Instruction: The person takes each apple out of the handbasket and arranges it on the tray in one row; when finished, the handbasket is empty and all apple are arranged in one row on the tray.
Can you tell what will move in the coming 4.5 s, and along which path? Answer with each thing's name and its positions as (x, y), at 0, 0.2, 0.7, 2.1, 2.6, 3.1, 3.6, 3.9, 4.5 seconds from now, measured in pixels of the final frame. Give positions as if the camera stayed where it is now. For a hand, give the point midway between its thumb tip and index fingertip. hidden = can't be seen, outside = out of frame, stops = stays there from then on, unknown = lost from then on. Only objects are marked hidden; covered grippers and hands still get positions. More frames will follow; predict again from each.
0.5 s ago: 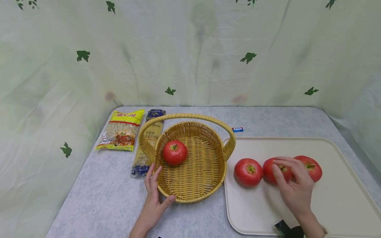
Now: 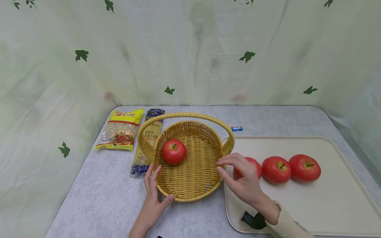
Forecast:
red apple: (174, 152) (174, 152) (174, 152) (172, 153) (176, 155) (176, 154) (179, 157) (182, 158) (185, 156)
right hand: (213, 167) (195, 165) (169, 156) (163, 155) (166, 156) (165, 157) (169, 160) (171, 160) (173, 157)

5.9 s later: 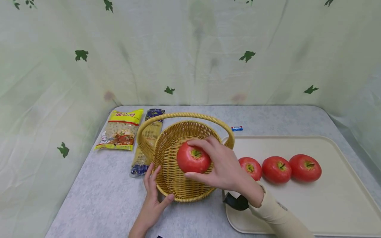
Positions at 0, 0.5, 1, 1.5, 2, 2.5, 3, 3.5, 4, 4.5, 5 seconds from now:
red apple: (193, 158) (212, 161) (244, 159) (269, 155) (301, 150) (320, 151) (335, 155) (340, 159) (337, 164) (333, 165) (332, 164)
right hand: (182, 159) (202, 162) (239, 158) (269, 154) (301, 147) (320, 147) (336, 150) (341, 154) (337, 158) (334, 159) (333, 157)

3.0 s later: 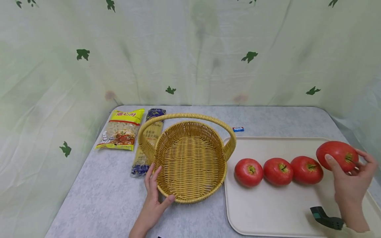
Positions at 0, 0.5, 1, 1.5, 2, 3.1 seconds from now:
red apple: (337, 157) (342, 162) (339, 166) (335, 167) stops
right hand: (338, 152) (343, 156) (339, 160) (336, 161) stops

